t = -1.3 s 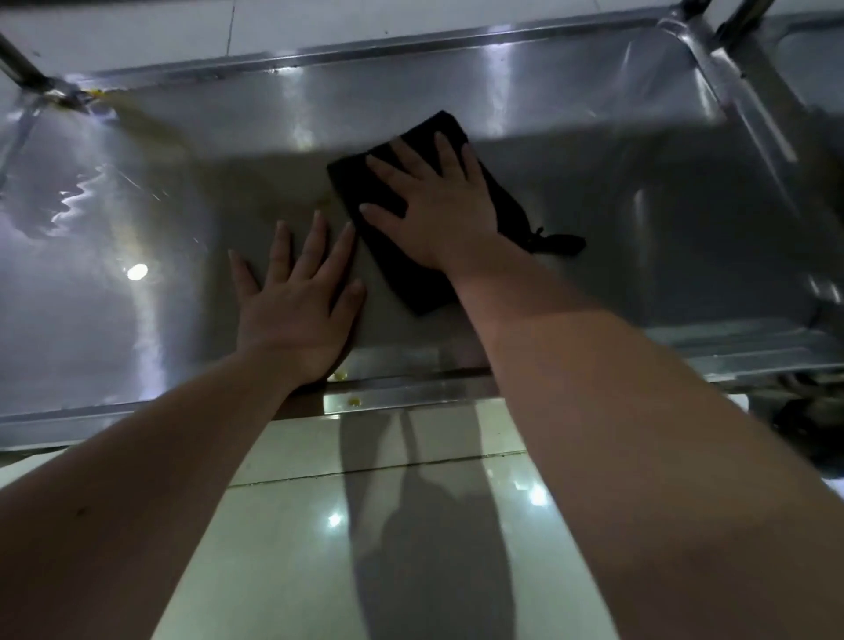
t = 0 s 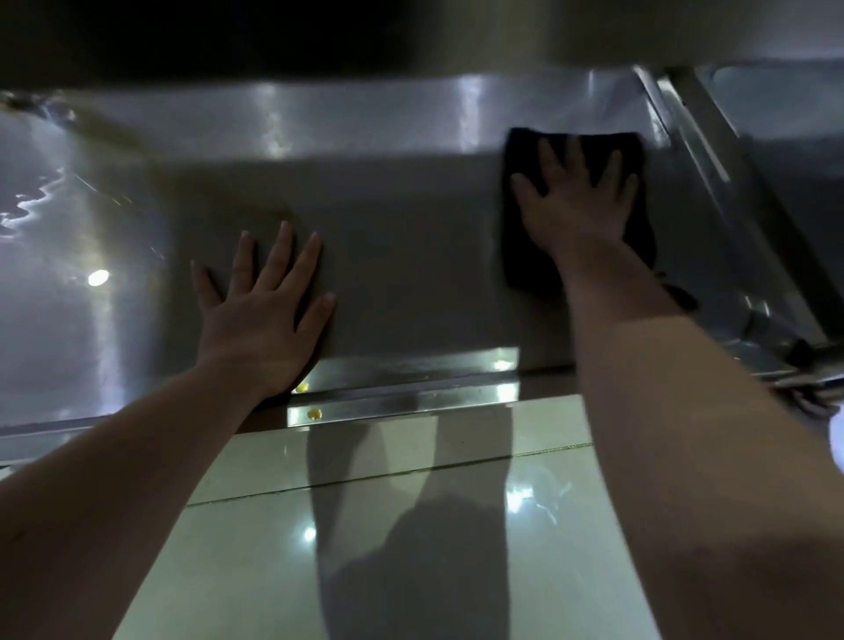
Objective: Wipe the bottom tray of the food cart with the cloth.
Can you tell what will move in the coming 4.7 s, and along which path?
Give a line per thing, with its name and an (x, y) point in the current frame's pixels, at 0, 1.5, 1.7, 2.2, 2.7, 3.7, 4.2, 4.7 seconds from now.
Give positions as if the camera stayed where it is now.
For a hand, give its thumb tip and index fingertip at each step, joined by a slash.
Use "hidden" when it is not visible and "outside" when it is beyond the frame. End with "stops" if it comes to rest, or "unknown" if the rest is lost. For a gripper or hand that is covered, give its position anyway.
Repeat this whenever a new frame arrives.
black cleaning cloth with loop: (578, 214) (676, 270) (688, 314) (651, 205) (654, 222) (468, 344) (352, 376) (336, 376)
left hand: (327, 290)/(314, 231) (415, 293)/(419, 241) (415, 295)/(418, 241) (415, 291)/(420, 236) (416, 291)/(417, 236) (180, 365)/(197, 305) (184, 358)/(197, 301) (191, 359)/(203, 301)
right hand: (518, 177)/(549, 139) (616, 254)/(636, 208) (632, 299)/(649, 248) (597, 182)/(621, 147) (598, 197)/(623, 159) (396, 325)/(432, 268) (271, 398)/(285, 330) (248, 389)/(276, 325)

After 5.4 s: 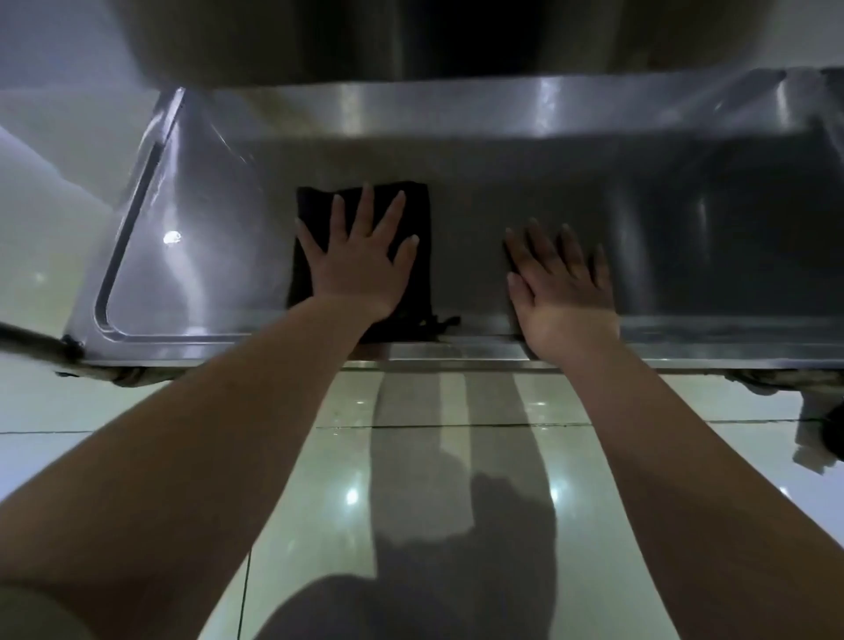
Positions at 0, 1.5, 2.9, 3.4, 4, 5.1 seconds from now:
black cleaning cloth with loop: (363, 261) (397, 229) (322, 213) (271, 217) (240, 224) (177, 303)
left hand: (412, 238)/(397, 194) (460, 226)/(440, 171) (380, 206)/(360, 157) (330, 210)/(311, 159) (300, 209)/(278, 164) (236, 299)/(224, 240)
right hand: (513, 274)/(510, 229) (479, 254)/(499, 202) (389, 238)/(408, 187) (385, 240)/(404, 188) (379, 243)/(392, 192) (355, 269)/(375, 212)

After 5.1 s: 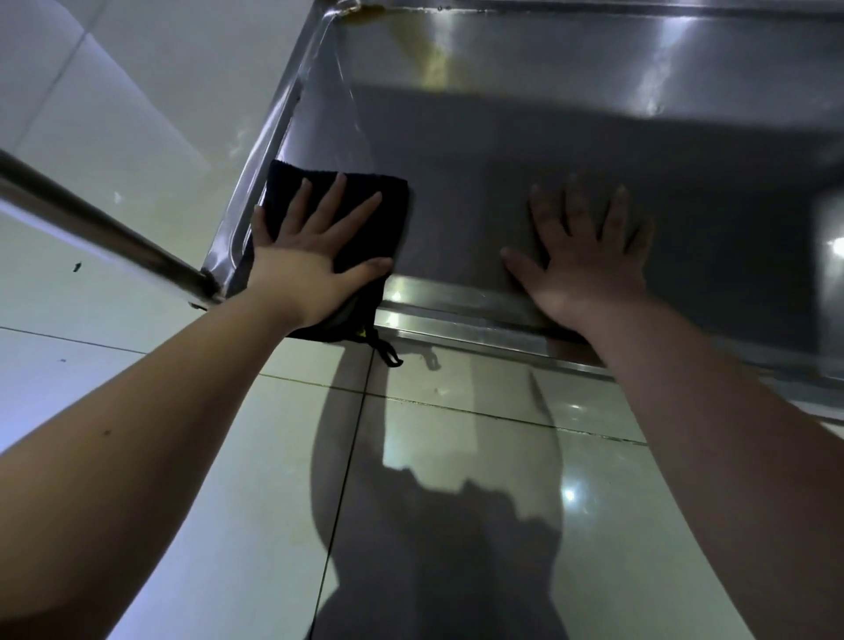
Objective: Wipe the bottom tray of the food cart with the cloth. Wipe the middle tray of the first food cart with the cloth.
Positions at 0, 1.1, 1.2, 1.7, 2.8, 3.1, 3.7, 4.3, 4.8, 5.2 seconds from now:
black cleaning cloth with loop: (324, 253) (421, 293) (423, 296) (503, 299) (481, 191) (389, 192) (544, 250) (508, 252) (453, 321) hidden
left hand: (385, 259)/(376, 193) (481, 314)/(470, 252) (485, 315)/(473, 253) (573, 319)/(564, 248) (549, 189)/(534, 132) (450, 186)/(436, 131) (527, 202)/(534, 184) (421, 290)/(439, 280) (360, 280)/(369, 251) unknown
right hand: (508, 247)/(538, 186) (588, 284)/(599, 224) (615, 289)/(629, 228) (613, 284)/(625, 224) (610, 236)/(623, 183) (610, 238)/(624, 183) (596, 229)/(593, 221) (536, 317)/(522, 295) (474, 276)/(441, 276) unknown

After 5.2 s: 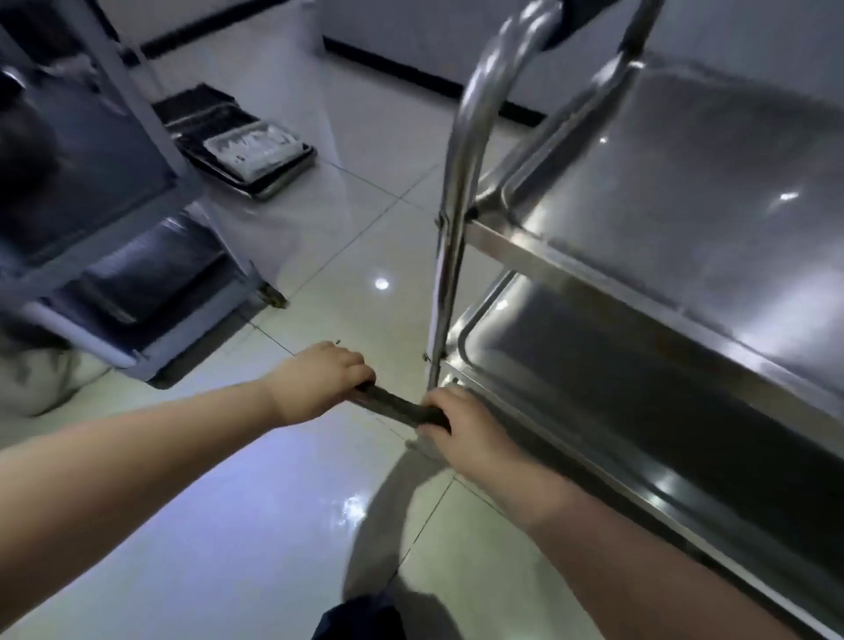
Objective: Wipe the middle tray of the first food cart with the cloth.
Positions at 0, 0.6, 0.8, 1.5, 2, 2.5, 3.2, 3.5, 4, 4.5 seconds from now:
black cleaning cloth with loop: (396, 406) hidden hidden hidden outside outside outside outside outside outside

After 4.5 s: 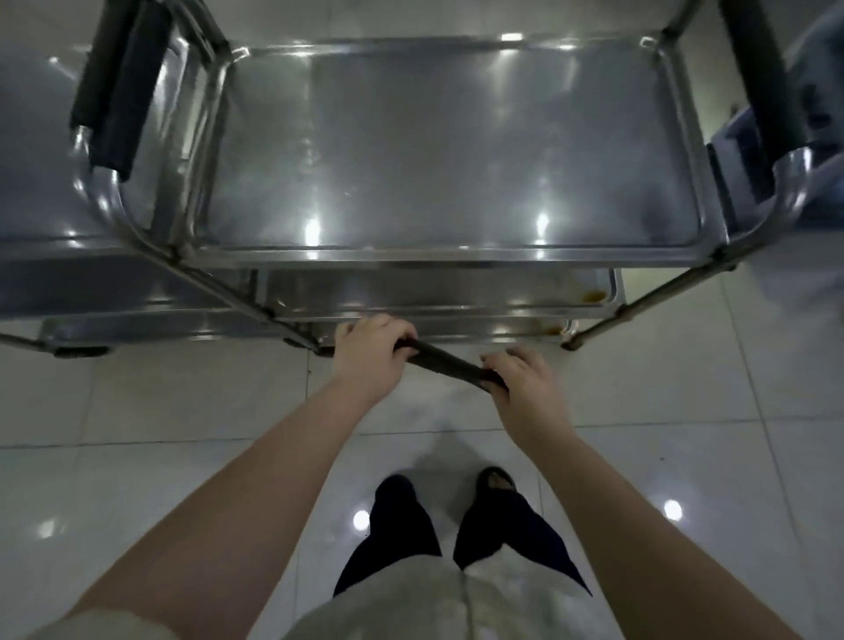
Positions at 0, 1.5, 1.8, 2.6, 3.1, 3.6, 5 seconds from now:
black cleaning cloth with loop: (448, 364) (584, 268) (521, 267) (557, 283) (518, 284) (591, 268) (590, 272)
left hand: (411, 344)/(414, 337) (491, 251)/(494, 232) (484, 249)/(485, 232) (487, 249)/(490, 230) (483, 248)/(490, 231) (455, 247)/(458, 227) (456, 245)/(452, 223)
right hand: (489, 380)/(484, 366) (565, 255)/(571, 235) (496, 260)/(498, 238) (538, 274)/(543, 253) (497, 272)/(504, 251) (571, 250)/(583, 234) (569, 257)/(584, 242)

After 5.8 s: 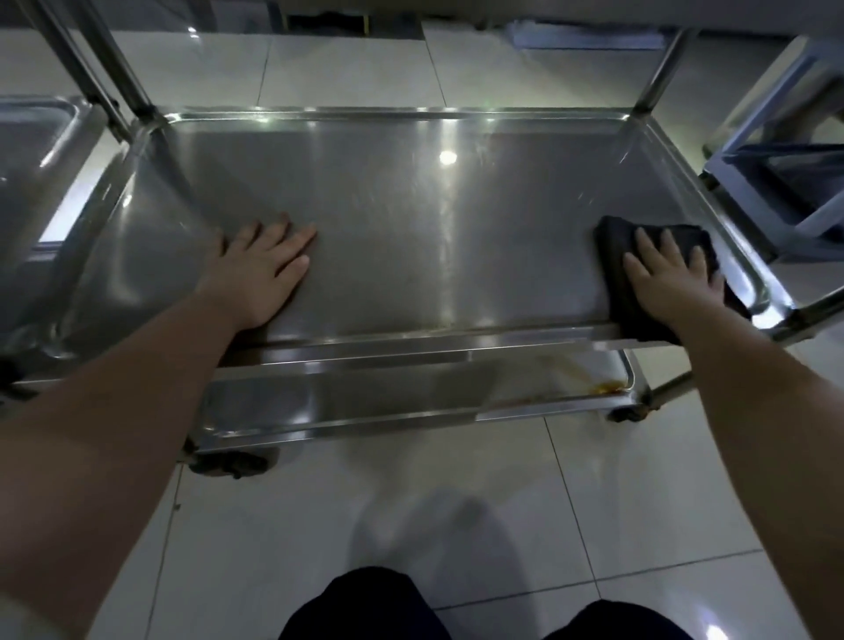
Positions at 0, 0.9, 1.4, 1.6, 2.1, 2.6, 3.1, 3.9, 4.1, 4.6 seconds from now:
black cleaning cloth with loop: (665, 280) (461, 277) (632, 264) (475, 259) (375, 263) (207, 269) (255, 286) (354, 303) (194, 305) (268, 297)
left hand: (303, 255)/(311, 223) (302, 253)/(309, 221) (311, 255)/(318, 222) (308, 254)/(317, 222) (420, 246)/(402, 214) (271, 255)/(256, 218) (317, 287)/(301, 238) (418, 315)/(402, 261) (265, 307)/(241, 256) (332, 309)/(315, 256)
right hand: (627, 260)/(641, 234) (412, 258)/(430, 224) (593, 234)/(611, 214) (430, 230)/(449, 201) (462, 245)/(457, 219) (445, 251)/(448, 217) (445, 250)/(445, 219) (446, 282)/(444, 245) (444, 284)/(441, 246) (380, 292)/(377, 255)

